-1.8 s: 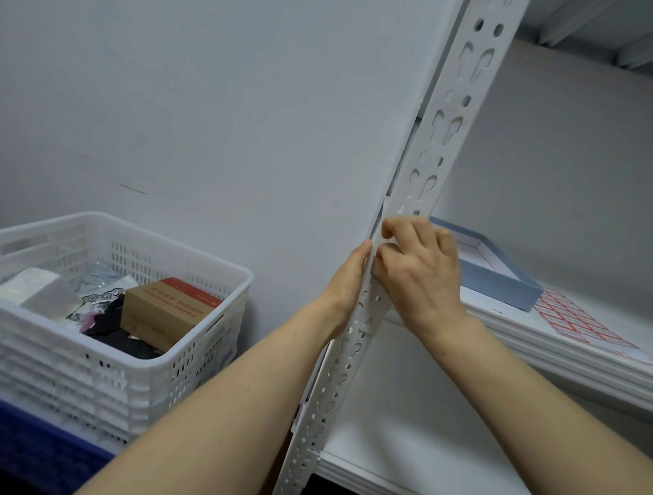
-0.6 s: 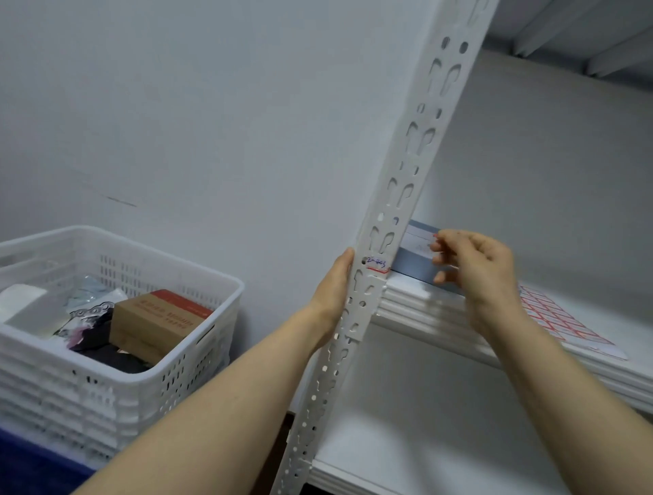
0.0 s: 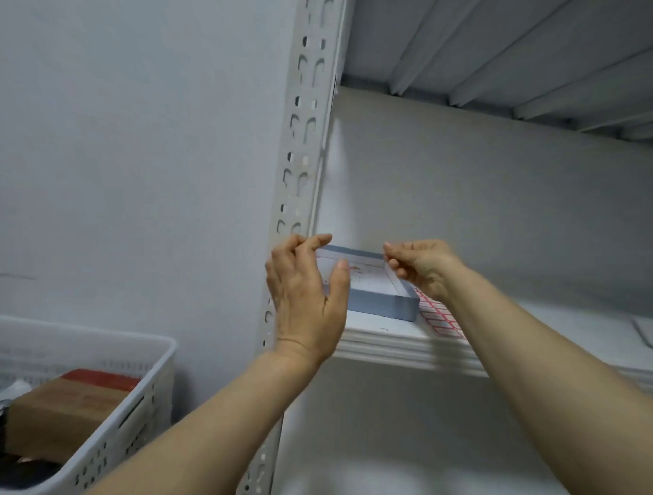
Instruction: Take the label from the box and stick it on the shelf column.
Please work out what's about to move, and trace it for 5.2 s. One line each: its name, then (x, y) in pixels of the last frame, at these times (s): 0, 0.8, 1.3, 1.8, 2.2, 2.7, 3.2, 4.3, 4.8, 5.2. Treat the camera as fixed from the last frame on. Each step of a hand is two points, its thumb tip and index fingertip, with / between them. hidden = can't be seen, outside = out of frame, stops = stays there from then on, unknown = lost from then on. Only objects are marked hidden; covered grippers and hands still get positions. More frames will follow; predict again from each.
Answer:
left hand: (340, 260)/(328, 235) (259, 263)/(270, 276) (250, 273)/(304, 288) (249, 276)/(299, 285) (252, 278)/(298, 287) (254, 280)/(298, 287) (256, 283)/(298, 289) stops
right hand: (381, 248)/(387, 254) (382, 252)/(382, 250) (281, 303)/(292, 270) (268, 296)/(274, 280) (272, 298)/(277, 279) (269, 297)/(277, 280) (274, 299)/(276, 284) (285, 309)/(282, 275) (282, 296)/(285, 291) (288, 294)/(307, 269)

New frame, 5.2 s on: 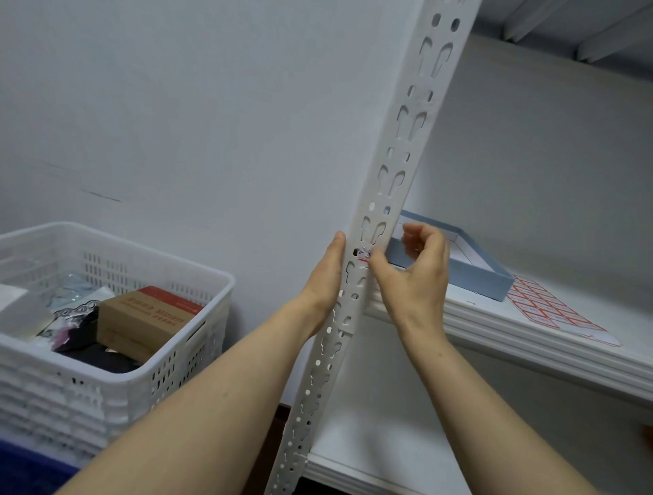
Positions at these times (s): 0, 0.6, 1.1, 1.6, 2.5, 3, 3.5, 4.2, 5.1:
left hand: (341, 234)/(381, 245) (342, 236)/(382, 244) (343, 238)/(383, 245) (342, 238)/(383, 246) (343, 238)/(382, 247) (342, 240)/(382, 247) (343, 240)/(384, 247) (319, 223)/(330, 236) (492, 230)/(489, 240)
right hand: (375, 247)/(399, 224) (358, 246)/(369, 222) (359, 248)/(368, 225) (362, 251)/(364, 229) (363, 251)/(364, 235) (364, 252)/(361, 233) (363, 253)/(361, 234) (438, 236)/(432, 226) (530, 197)/(486, 199)

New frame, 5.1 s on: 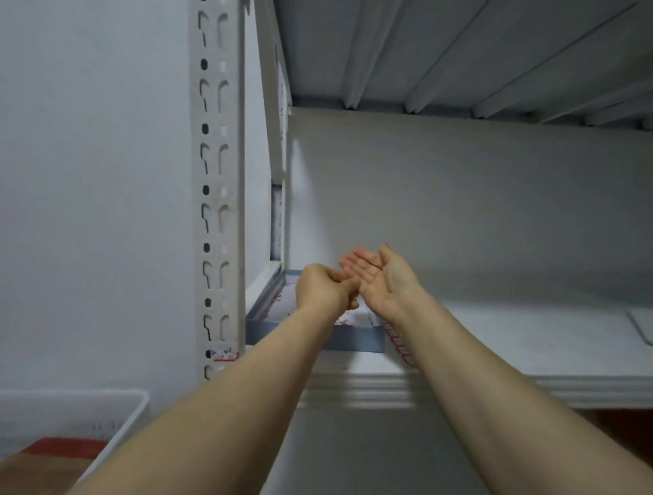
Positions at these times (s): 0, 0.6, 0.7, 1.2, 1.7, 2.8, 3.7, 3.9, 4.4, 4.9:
left hand: (353, 284)/(354, 294) (340, 294)/(337, 293) (339, 295)/(333, 293) (187, 358)/(177, 339) (198, 327)/(235, 334) (193, 326)/(242, 332) stops
right hand: (378, 243)/(347, 253) (350, 282)/(345, 273) (347, 277)/(347, 274) (266, 337)/(279, 304) (228, 349)/(219, 317) (228, 351)/(214, 321) (225, 368)/(209, 327) (227, 355)/(217, 320) (230, 348)/(216, 320) (228, 346)/(218, 321)

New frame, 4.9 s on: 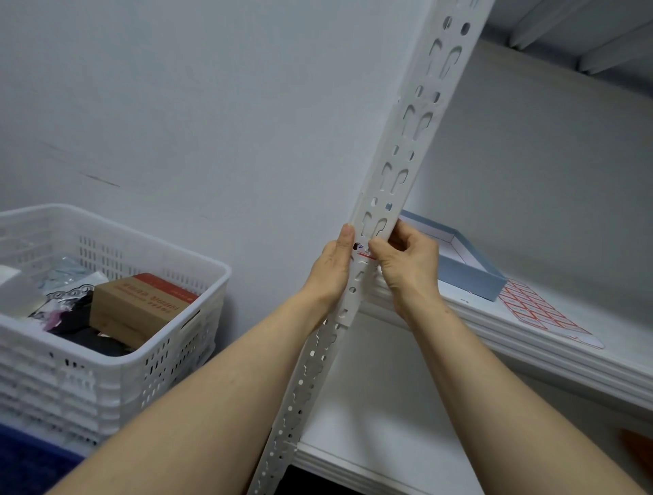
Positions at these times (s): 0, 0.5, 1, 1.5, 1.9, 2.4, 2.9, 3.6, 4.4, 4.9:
left hand: (356, 215)/(374, 237) (354, 243)/(370, 251) (394, 253)/(358, 247) (395, 261)/(361, 246) (371, 254)/(366, 248) (365, 251)/(351, 242) (365, 251)/(351, 240) (374, 250)/(343, 213) (359, 250)/(344, 243) (326, 230)/(330, 210)
right hand: (369, 246)/(366, 222) (390, 243)/(376, 223) (392, 232)/(378, 222) (393, 231)/(377, 217) (394, 232)/(383, 217) (389, 236)/(380, 216) (390, 245)/(381, 222) (390, 249)/(376, 223) (391, 251)/(379, 229) (390, 249)/(383, 230)

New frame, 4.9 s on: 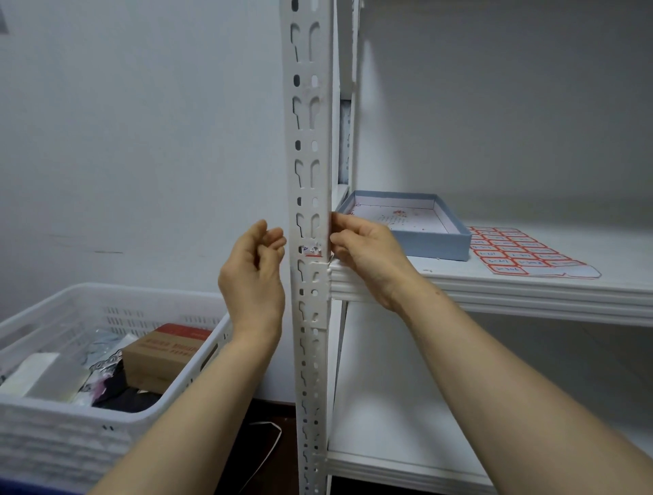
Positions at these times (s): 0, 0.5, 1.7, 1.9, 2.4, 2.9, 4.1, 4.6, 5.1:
left hand: (262, 243)/(263, 222) (410, 179)/(410, 185) (358, 236)/(360, 179) (307, 256)/(269, 229) (316, 241)/(318, 239) (316, 247)/(318, 236) (317, 243)/(313, 245) (311, 248)/(307, 255) (347, 214)/(350, 219)
right hand: (335, 241)/(313, 226) (433, 193)/(413, 180) (407, 217)/(404, 197) (370, 244)/(360, 225) (331, 206)/(310, 209) (330, 209)/(308, 209) (328, 218)/(311, 210) (329, 218)/(313, 208) (351, 202)/(337, 189)

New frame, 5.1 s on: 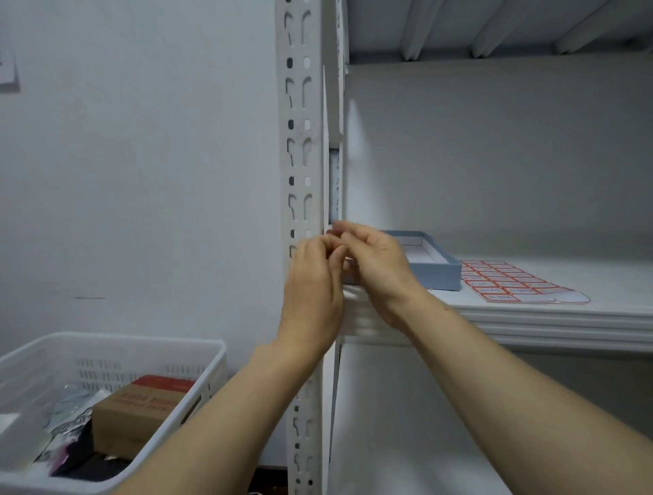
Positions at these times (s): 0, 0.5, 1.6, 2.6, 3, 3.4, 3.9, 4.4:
left hand: (340, 244)/(344, 251) (397, 232)/(403, 246) (416, 217)/(406, 218) (284, 281)/(306, 283) (283, 283)/(304, 283) (283, 282)/(301, 281) (284, 283)/(301, 285) (284, 283)/(301, 288)
right hand: (343, 235)/(329, 223) (436, 222)/(422, 217) (422, 239)/(419, 231) (304, 274)/(313, 273) (316, 276)/(307, 283) (309, 264)/(305, 277) (307, 265)/(310, 280) (307, 266)/(310, 280)

